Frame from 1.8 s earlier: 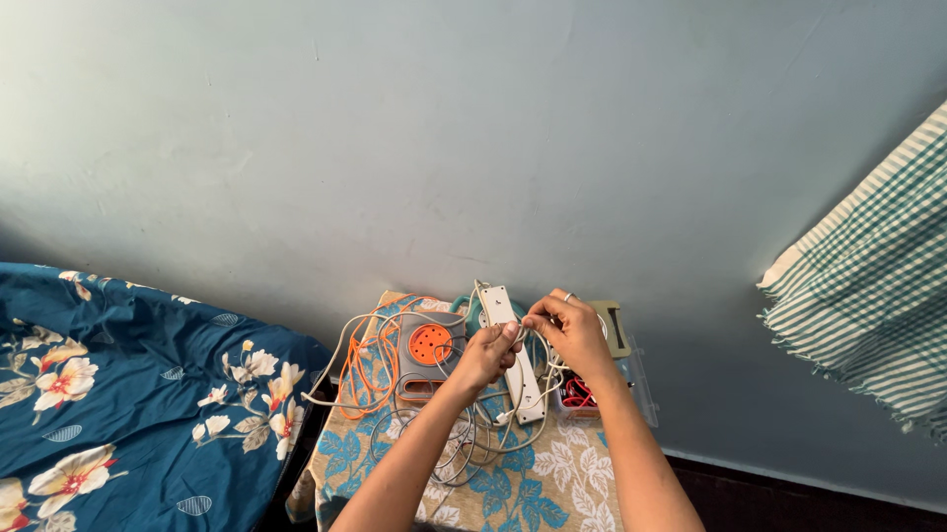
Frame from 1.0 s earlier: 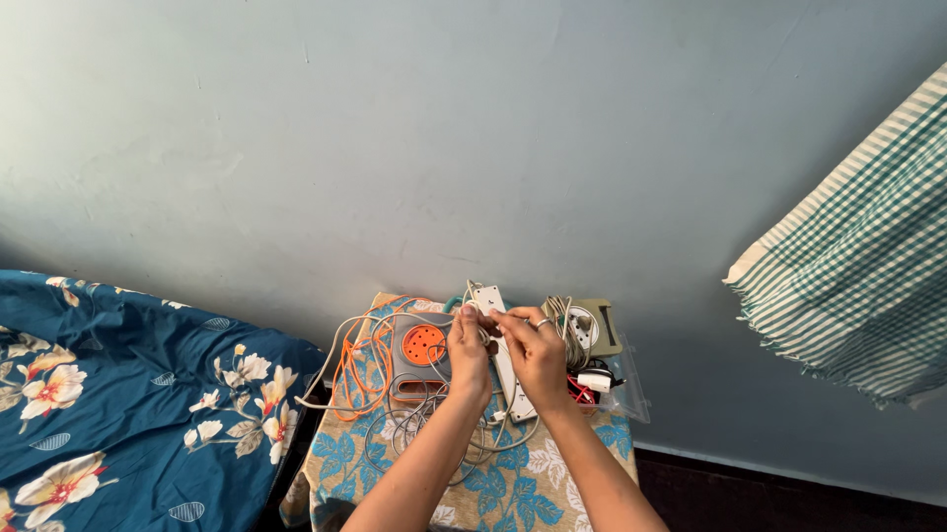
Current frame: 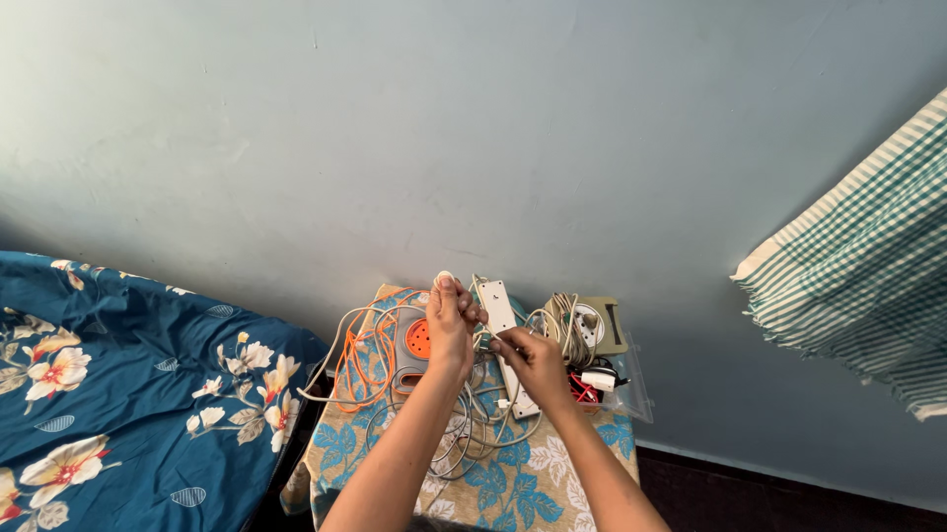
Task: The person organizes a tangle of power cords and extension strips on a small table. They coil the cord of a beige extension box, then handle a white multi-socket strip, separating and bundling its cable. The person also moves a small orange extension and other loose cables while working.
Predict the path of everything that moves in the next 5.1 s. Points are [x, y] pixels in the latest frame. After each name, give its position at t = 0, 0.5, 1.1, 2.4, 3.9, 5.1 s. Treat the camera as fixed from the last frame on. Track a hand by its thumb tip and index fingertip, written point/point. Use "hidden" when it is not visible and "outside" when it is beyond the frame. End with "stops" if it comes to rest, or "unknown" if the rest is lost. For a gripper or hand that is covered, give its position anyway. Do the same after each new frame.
short white cable: [456, 293] [504, 324] [514, 320] [503, 305] [467, 267] [467, 308]
left hand: [442, 276]/[458, 292] [506, 301]/[507, 313] [519, 316]/[518, 331] [500, 302]/[516, 305] [467, 259]/[479, 272] [475, 309]/[469, 326]
right hand: [492, 343]/[495, 341] [507, 328]/[513, 319] [525, 325]/[535, 319] [513, 311]/[513, 299] [487, 307]/[490, 304] [469, 294]/[477, 292]

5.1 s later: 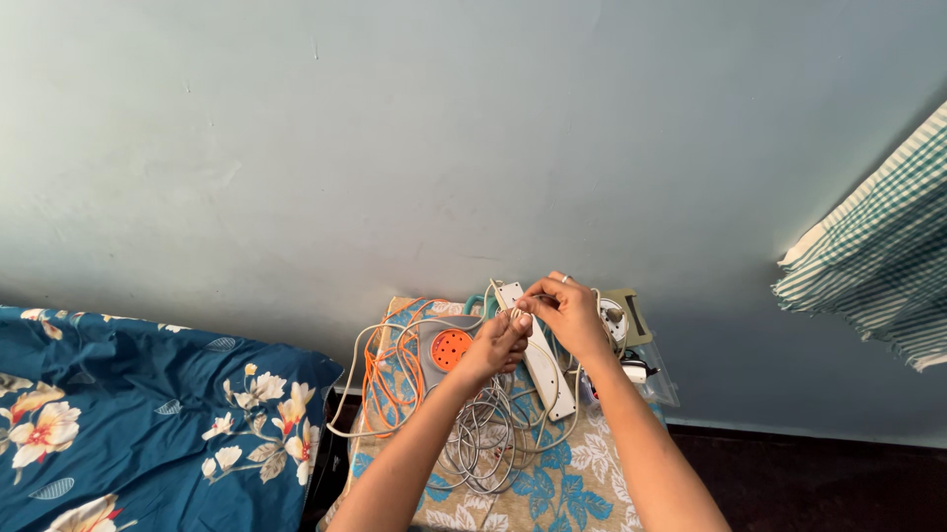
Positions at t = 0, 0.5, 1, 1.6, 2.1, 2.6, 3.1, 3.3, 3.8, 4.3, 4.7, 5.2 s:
short white cable: [519, 316] [511, 316] [511, 312] [486, 310] [504, 320] [520, 343] [530, 344] [529, 344] [536, 338] [537, 337] [554, 352] [541, 324]
left hand: [528, 316]/[523, 334] [499, 291]/[514, 307] [493, 289]/[513, 297] [476, 296]/[490, 309] [502, 301]/[507, 319] [520, 317]/[522, 331] [519, 317]/[527, 349] [522, 309]/[521, 354] [530, 324]/[544, 337] [522, 331]/[531, 329] [541, 350]/[550, 348] [526, 323]/[543, 310]
right hand: [521, 302]/[527, 299] [532, 305]/[528, 291] [527, 329]/[513, 301] [520, 364]/[525, 353] [521, 363]/[531, 349] [528, 355]/[541, 340] [524, 365]/[522, 321] [522, 359]/[531, 326] [538, 340]/[541, 328] [550, 351]/[557, 329] [563, 328]/[563, 320] [548, 339]/[542, 339]

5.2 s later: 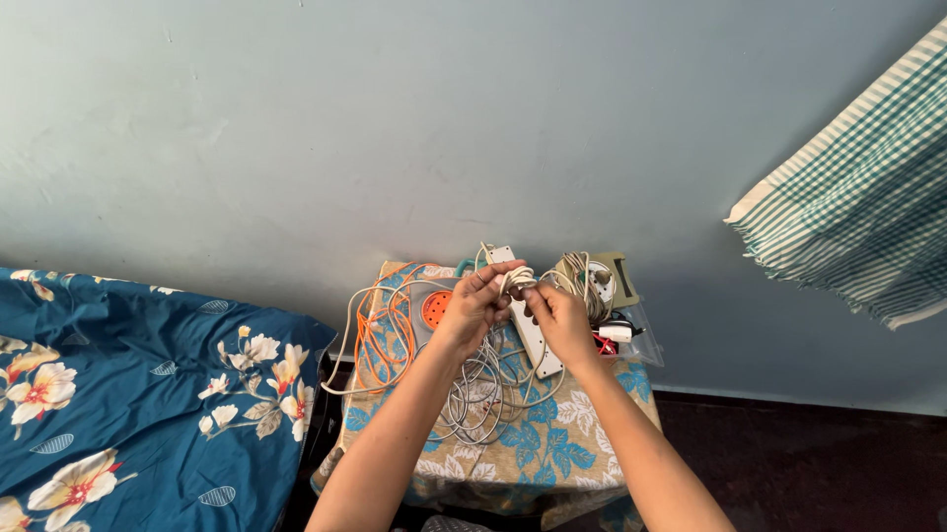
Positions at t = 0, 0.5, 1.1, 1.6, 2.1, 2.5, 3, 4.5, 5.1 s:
short white cable: [518, 279] [510, 265] [532, 279] [536, 279] [540, 278] [542, 275] [533, 279] [551, 267] [608, 275]
left hand: [502, 277]/[520, 265] [495, 265]/[501, 252] [510, 274]/[517, 274] [526, 289]/[527, 277] [527, 284]/[524, 277] [523, 281]/[518, 270] [519, 277]/[517, 272] [544, 275]/[539, 250] [595, 287]/[600, 274]
right hand: [525, 295]/[520, 295] [516, 302]/[517, 279] [519, 285]/[527, 276] [537, 288]/[538, 280] [534, 287]/[535, 268] [536, 283]/[534, 264] [534, 287]/[535, 278] [555, 273]/[555, 252] [614, 277]/[611, 265]

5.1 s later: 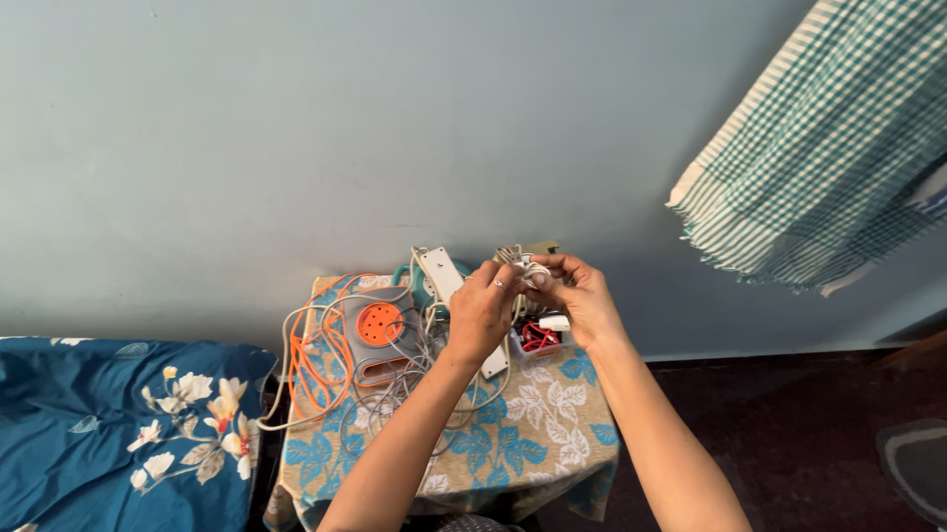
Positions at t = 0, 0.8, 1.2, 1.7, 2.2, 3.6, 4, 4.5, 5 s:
short white cable: [530, 273] [596, 288] [584, 297] [563, 306] [545, 309] [538, 316] [538, 321] stops
left hand: [518, 287]/[520, 274] [576, 287]/[570, 284] [558, 290]/[557, 288] [548, 314]/[544, 304] [525, 324]/[531, 314] [529, 346]/[529, 346] [500, 327]/[505, 322] [422, 315]/[430, 299] [437, 321]/[432, 303]
right hand: [537, 274]/[534, 262] [584, 282]/[587, 282] [575, 303]/[579, 294] [566, 311]/[566, 295] [550, 321]/[555, 310] [560, 329]/[549, 326] [519, 318]/[512, 313] [470, 329]/[478, 301] [468, 343]/[476, 299]

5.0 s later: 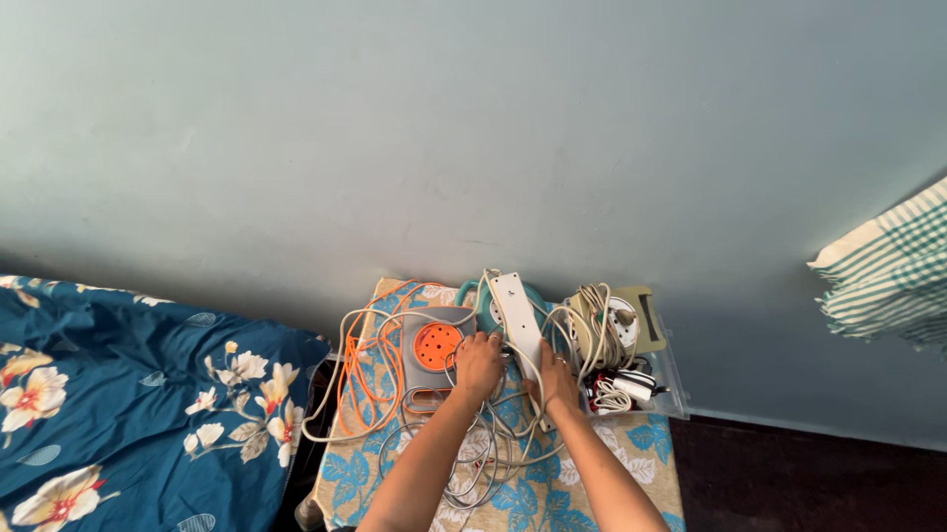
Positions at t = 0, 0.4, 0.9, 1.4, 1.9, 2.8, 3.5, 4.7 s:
white power strip with cord: [525, 340] [533, 344] [563, 310] [598, 316] [559, 372] [571, 372] [717, 426] [675, 358]
left hand: [500, 353]/[500, 333] [521, 320]/[522, 304] [541, 256]/[555, 249] [511, 322]/[517, 309] [510, 324]/[496, 312] [551, 340]/[557, 299] [558, 337]/[530, 286] [613, 263]/[618, 264]
right hand: [528, 384]/[547, 338] [531, 382]/[553, 335] [556, 353]/[587, 303] [599, 375]/[620, 321] [558, 415]/[570, 357] [585, 349]/[569, 324] [771, 415]/[716, 346] [696, 340]/[671, 264]

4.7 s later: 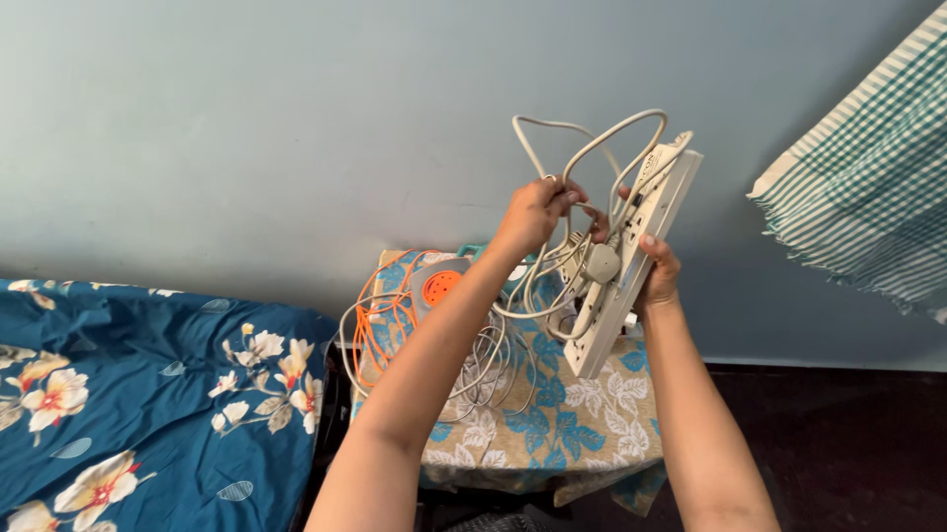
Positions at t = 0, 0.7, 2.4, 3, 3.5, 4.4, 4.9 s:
white power strip with cord: [633, 263] [627, 253] hidden [837, 150] [835, 162] [772, 169] [605, 247]
grey and orange extension reel with orange cord: [441, 291] [441, 291] [497, 250] [494, 265] [494, 265] [508, 272] [524, 279]
tangled thin grey cable: [481, 369] [481, 369] [467, 309] [444, 303] [415, 303] stops
left hand: [575, 196]/[579, 198] [567, 194]/[579, 194] [467, 262]/[479, 257] [437, 280]/[433, 274] [508, 298]/[505, 271] [502, 245]/[496, 244] [537, 156]/[544, 151]
right hand: [645, 238]/[621, 188] [621, 243]/[603, 185] unknown

